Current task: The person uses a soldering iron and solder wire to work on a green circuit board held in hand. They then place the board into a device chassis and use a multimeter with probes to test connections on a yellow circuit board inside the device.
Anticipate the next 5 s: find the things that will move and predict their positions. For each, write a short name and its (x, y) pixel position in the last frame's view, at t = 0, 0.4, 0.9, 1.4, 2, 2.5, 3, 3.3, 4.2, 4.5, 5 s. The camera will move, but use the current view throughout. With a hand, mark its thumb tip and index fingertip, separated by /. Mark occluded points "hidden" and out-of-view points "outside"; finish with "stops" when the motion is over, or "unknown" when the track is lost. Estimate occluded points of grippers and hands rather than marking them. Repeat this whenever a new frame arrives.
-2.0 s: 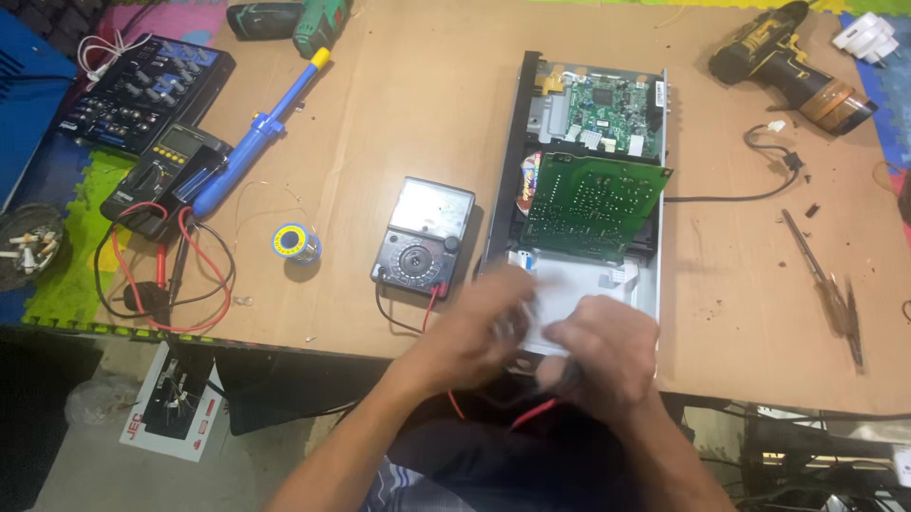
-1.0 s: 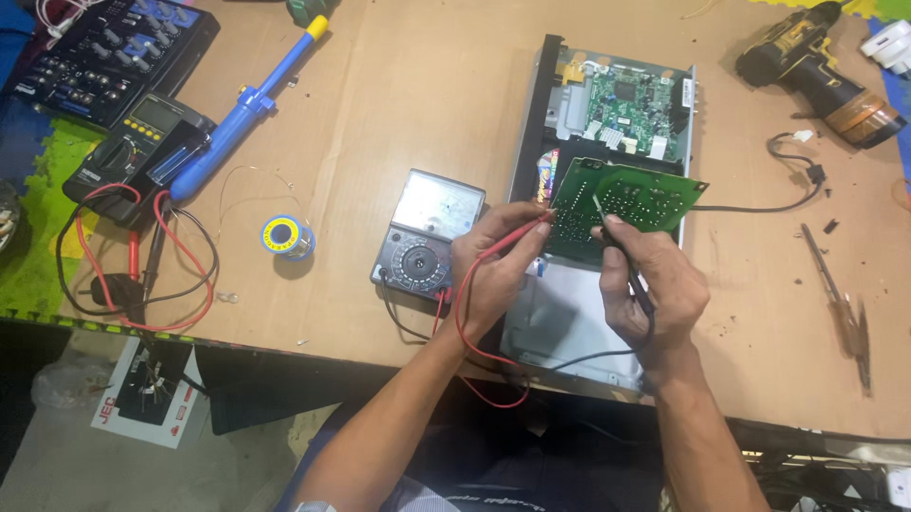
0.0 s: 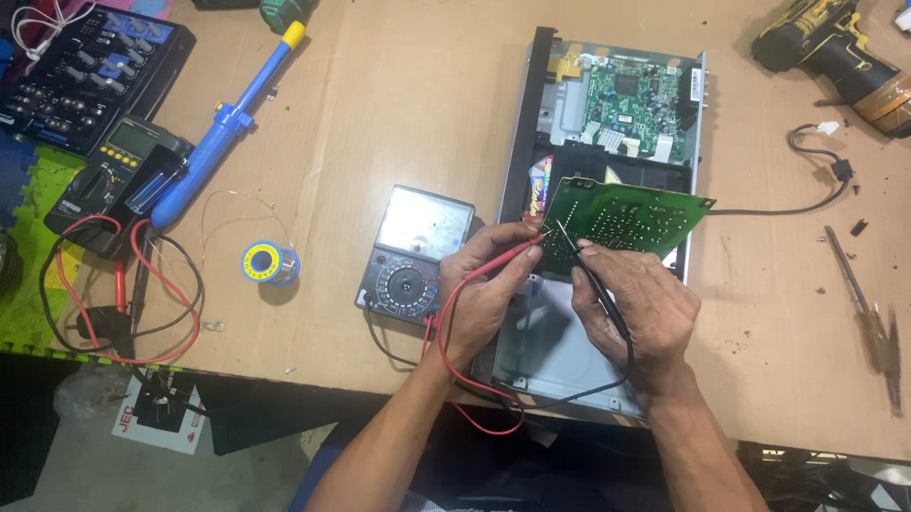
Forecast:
red multimeter probe: (507, 256) (507, 256) (512, 257) (511, 256) (507, 259) (505, 260) (506, 258) (504, 257) (502, 258) (494, 247) (503, 232)
black multimeter probe: (595, 282) (596, 282) (600, 278) (601, 275) (598, 279) (597, 278) (596, 276) (595, 276) (599, 279) (659, 301) (717, 263)
left hand: (537, 247)/(536, 226) (537, 248)/(536, 227) (536, 250)/(533, 232) (532, 253)/(529, 235) (530, 250)/(532, 231) (527, 249)/(528, 231) (527, 251)/(526, 232) (524, 249)/(526, 230) (522, 246)/(526, 228) (514, 240)/(522, 224) (540, 236)/(546, 220)
right hand: (574, 263)/(575, 260) (571, 269)/(578, 262) (566, 270)/(573, 264) (575, 267)/(581, 258) (562, 271)/(571, 266) (561, 271)/(567, 266) (556, 272)/(566, 264) (556, 273)/(566, 263) (561, 278)/(571, 266) (631, 279)/(623, 268) (692, 250)/(689, 240)

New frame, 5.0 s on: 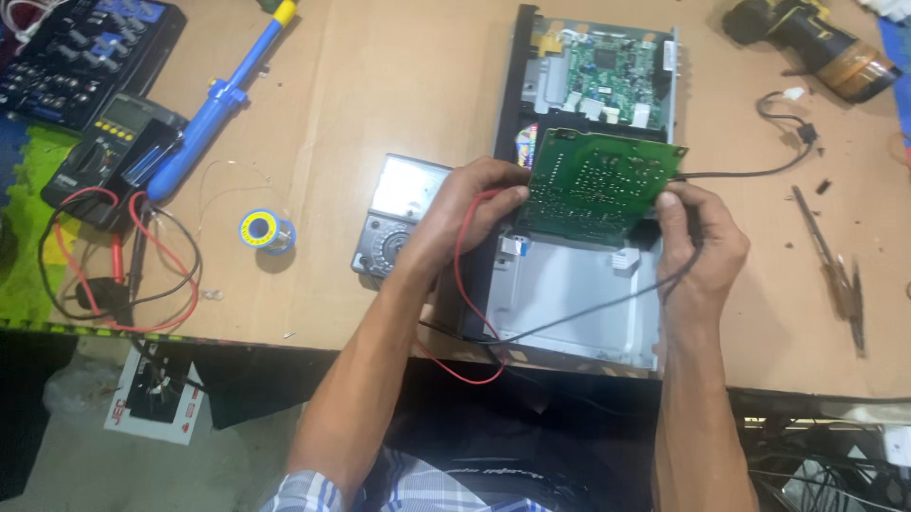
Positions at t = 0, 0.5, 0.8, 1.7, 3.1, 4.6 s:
red multimeter probe: (491, 193) (489, 191) (490, 192) (472, 262) (238, 250) (238, 250)
black multimeter probe: (692, 220) (687, 219) (685, 217) (709, 217) (346, 207) (346, 207)
blue and yellow solder spool: (266, 232) (266, 232) (266, 232) (266, 232) (266, 232) (389, 118)
thin solder wire strand: (228, 162) (228, 162) (228, 162) hidden hidden (400, 81)
left hand: (525, 191)/(532, 178) (527, 191)/(531, 180) (526, 192)/(531, 182) (475, 218)/(504, 185) (174, 225)/(180, 188) (417, 115)/(361, 134)
right hand: (666, 196)/(663, 188) (657, 193)/(660, 191) (656, 194)/(659, 190) (689, 204)/(711, 178) (609, 406)/(599, 385) (546, 444)/(533, 424)

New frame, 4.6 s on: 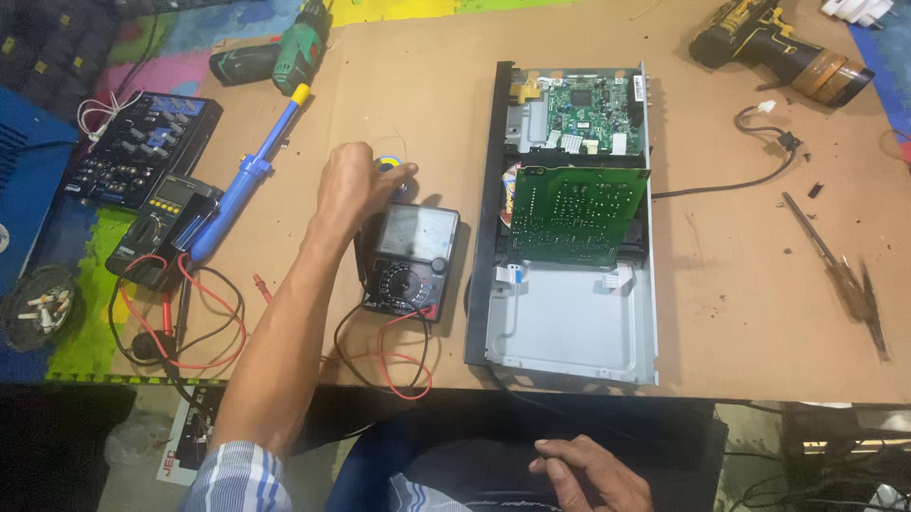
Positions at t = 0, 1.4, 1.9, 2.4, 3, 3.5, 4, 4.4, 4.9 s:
thin solder wire strand: (399, 139) (506, 288) (496, 249) (494, 245) stops
orange soldering iron: hidden outside outside (859, 287) (621, 287) stops
left hand: (413, 167)/(366, 188) (503, 294)/(510, 289) (485, 257)/(486, 254) stops
right hand: (548, 462)/(536, 444) (865, 272)/(863, 266) unknown

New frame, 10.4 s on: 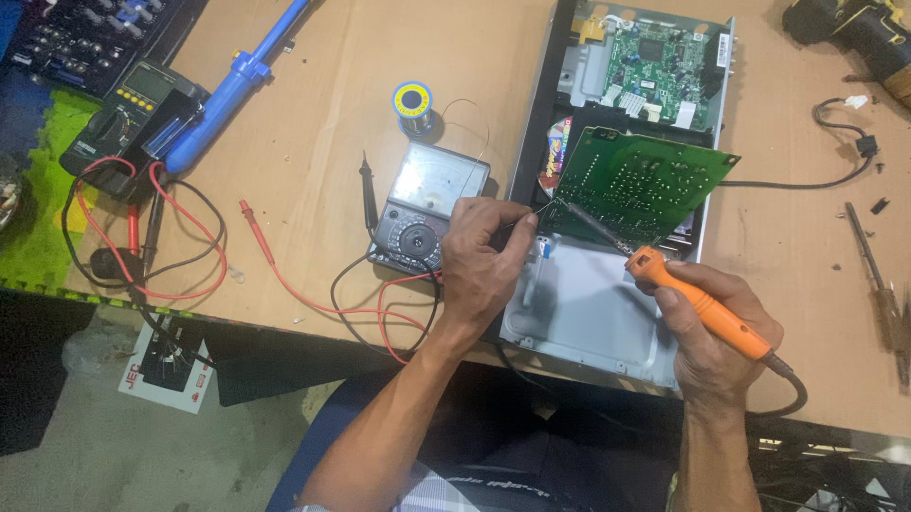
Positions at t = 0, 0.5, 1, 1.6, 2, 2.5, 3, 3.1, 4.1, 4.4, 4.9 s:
left hand: (528, 218)/(531, 226) (527, 218)/(530, 226) (529, 217)/(532, 224) (526, 213)/(531, 217) (533, 208)/(539, 206) stops

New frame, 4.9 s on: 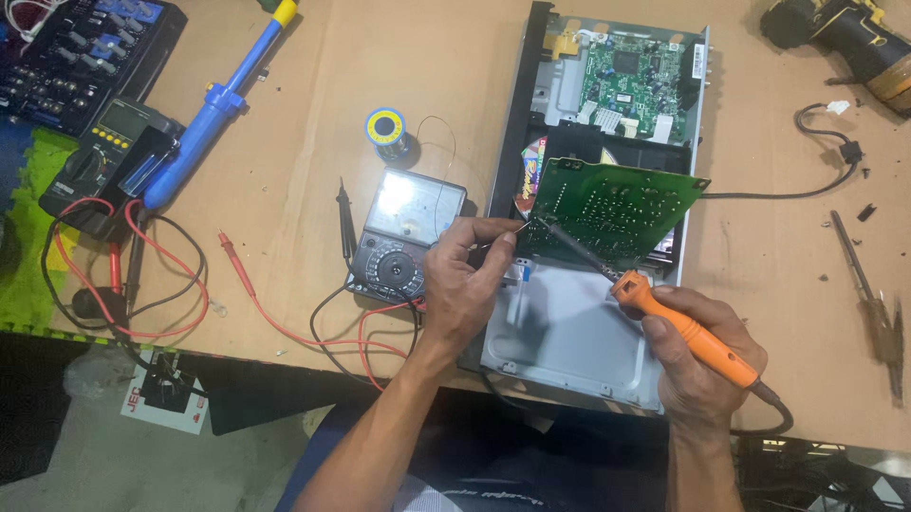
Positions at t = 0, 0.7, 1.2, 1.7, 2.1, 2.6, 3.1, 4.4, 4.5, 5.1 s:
thin solder wire strand: (524, 226) (526, 225) (529, 226) (528, 226) (528, 225) (530, 225) (537, 245) (519, 231) stops
orange soldering iron: (658, 309) (661, 307) (658, 308) (655, 308) (655, 307) (665, 309) (714, 363) (752, 246) (753, 245) (758, 249)
left hand: (506, 238)/(514, 237) (509, 236)/(513, 237) (513, 237)/(517, 237) (512, 236)/(518, 239) (513, 237)/(517, 238) (513, 236)/(517, 236) (523, 258)/(518, 252) (506, 242)/(519, 235) stops
right hand: (652, 319)/(668, 296) (656, 318)/(669, 294) (653, 315)/(668, 295) (652, 316)/(668, 295) (652, 316)/(669, 295) (662, 318)/(673, 293) (697, 397)/(719, 357) (675, 261)/(749, 229) (677, 261)/(749, 230) (686, 268)/(755, 238)

